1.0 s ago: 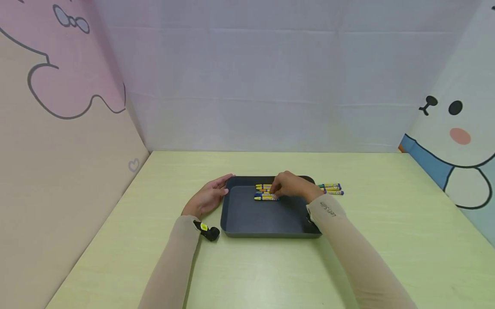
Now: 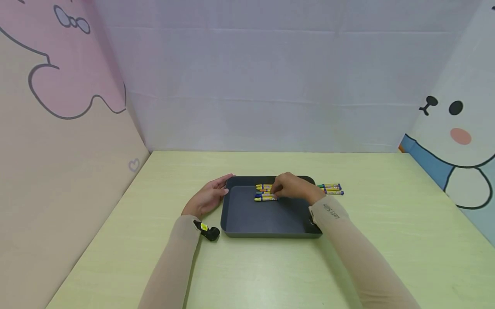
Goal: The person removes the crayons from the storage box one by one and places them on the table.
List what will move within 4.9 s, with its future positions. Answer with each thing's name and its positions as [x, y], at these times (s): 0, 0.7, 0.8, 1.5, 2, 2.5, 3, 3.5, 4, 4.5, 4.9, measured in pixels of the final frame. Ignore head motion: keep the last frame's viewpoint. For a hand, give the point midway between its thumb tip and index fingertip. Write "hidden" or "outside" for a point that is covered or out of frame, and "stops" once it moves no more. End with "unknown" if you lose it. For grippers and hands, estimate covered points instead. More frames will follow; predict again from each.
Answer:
blue crayon: [266, 195] [266, 193] [266, 193] [273, 189] [282, 187] [295, 184] [309, 183] [324, 184] [329, 188] [332, 193] [334, 196]
right hand: [270, 196] [271, 193] [271, 192] [278, 189] [287, 188] [301, 186] [316, 184] [330, 184] [337, 188] [340, 194] [339, 196]

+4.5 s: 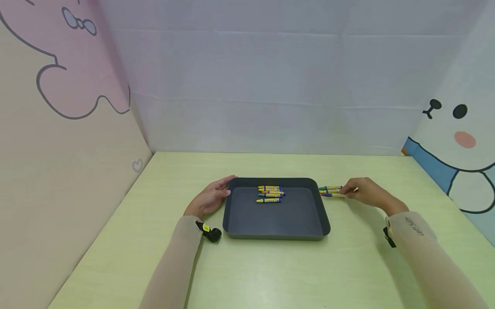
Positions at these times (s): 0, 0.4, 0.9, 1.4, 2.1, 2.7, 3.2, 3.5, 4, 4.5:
right hand: [342, 196] [342, 199] [342, 199] [342, 199] [342, 199] [337, 191] [317, 183] [301, 184] [282, 189] [275, 196]

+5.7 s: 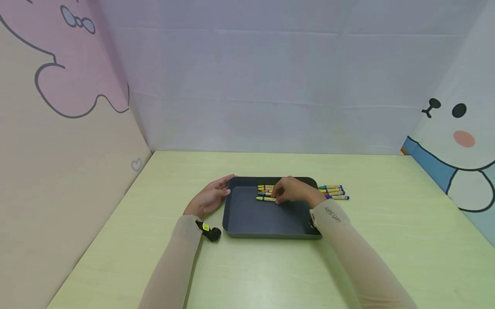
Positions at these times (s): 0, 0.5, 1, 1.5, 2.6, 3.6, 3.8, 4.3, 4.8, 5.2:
lime yellow crayon: [268, 198] [268, 197] [273, 192] [288, 188] [321, 188] [335, 197] stops
right hand: [273, 201] [272, 199] [278, 194] [292, 190] [328, 192] [341, 200] stops

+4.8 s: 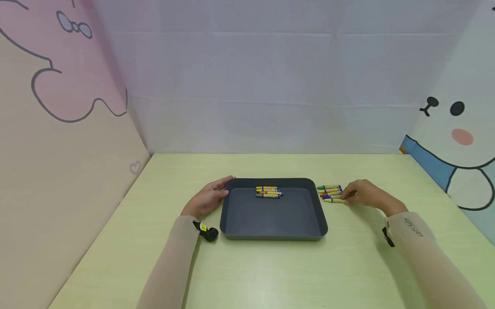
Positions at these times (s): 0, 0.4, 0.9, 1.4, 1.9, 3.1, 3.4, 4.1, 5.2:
right hand: [342, 202] [340, 201] [339, 200] [330, 187] [310, 181] [277, 186] [274, 190] [271, 196] [270, 199]

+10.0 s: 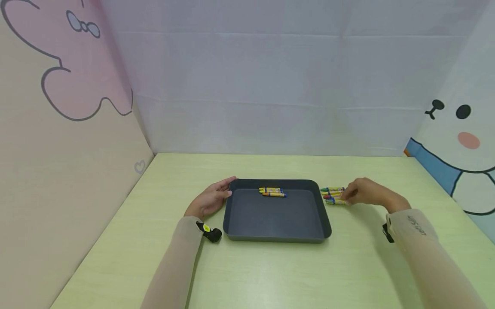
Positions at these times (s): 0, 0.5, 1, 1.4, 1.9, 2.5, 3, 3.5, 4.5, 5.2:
right hand: [342, 202] [344, 206] [343, 206] [342, 205] [337, 197] [323, 186] [305, 181] [290, 182] [276, 193] [276, 197]

